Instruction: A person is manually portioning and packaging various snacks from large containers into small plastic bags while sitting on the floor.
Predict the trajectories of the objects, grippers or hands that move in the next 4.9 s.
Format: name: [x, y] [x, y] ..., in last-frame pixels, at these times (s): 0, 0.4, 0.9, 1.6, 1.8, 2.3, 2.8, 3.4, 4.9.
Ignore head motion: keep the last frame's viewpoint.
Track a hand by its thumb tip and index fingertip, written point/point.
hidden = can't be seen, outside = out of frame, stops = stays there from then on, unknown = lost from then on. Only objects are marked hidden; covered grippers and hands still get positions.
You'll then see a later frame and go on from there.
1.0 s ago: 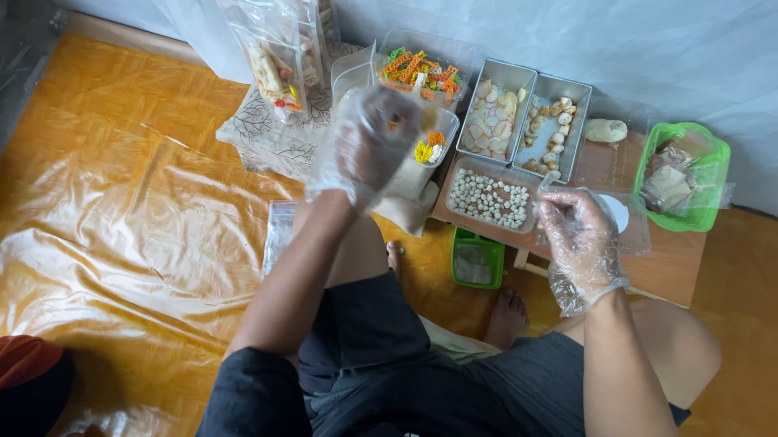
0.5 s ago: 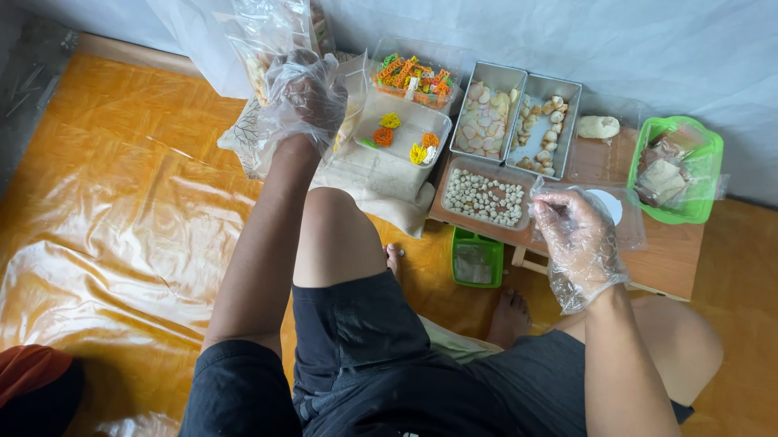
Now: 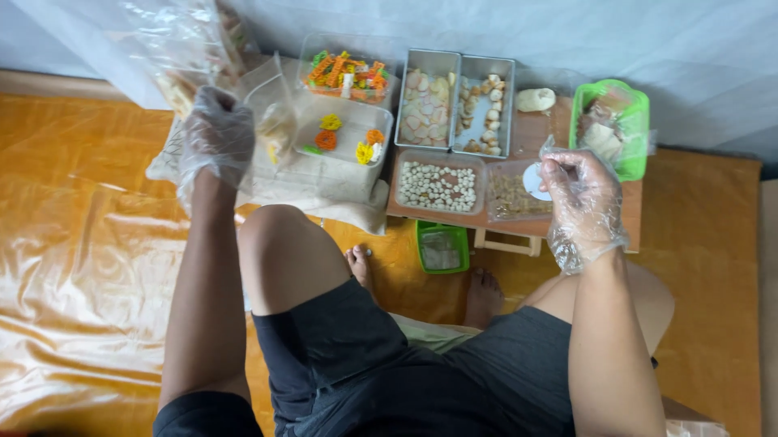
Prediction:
clear zip bag of mixed snacks: [272, 118] [260, 129] [366, 170] [433, 223] [437, 213] [433, 216] [430, 224] [423, 230] [421, 232]
small sachet of pale powder: [603, 142] [603, 142] [604, 132] [606, 119] [576, 90] hidden hidden hidden hidden
left hand: [233, 108]/[231, 116] [215, 116]/[217, 123] [314, 183]/[307, 179] [406, 234]/[402, 234] [412, 223]/[407, 221] [416, 219]/[409, 218] [395, 233]/[392, 228] [387, 237]/[385, 232] [394, 240]/[387, 236]
right hand: [545, 170]/[548, 162] [684, 117]/[689, 113] [587, 149]/[605, 127] [618, 123]/[622, 119] [597, 99]/[604, 91] [458, 198]/[450, 182] [665, 98]/[667, 93] [621, 119]/[644, 89] [640, 95]/[647, 89]

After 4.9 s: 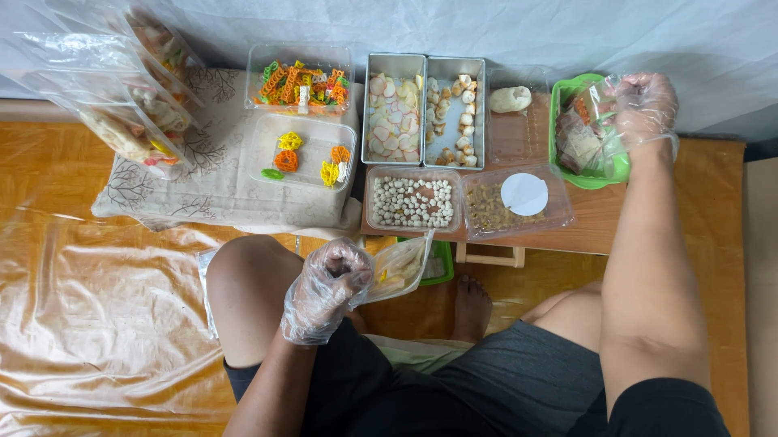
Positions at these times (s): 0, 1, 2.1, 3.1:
clear zip bag of mixed snacks: [396, 268] [365, 268] [412, 259] [489, 274]
left hand: [366, 280]/[358, 277] [353, 269]/[344, 266] [335, 256]/[343, 235] [463, 240]/[456, 230]
right hand: [622, 88]/[631, 82] [398, 263]/[386, 247] [461, 259]/[433, 246] [585, 251]/[626, 203]

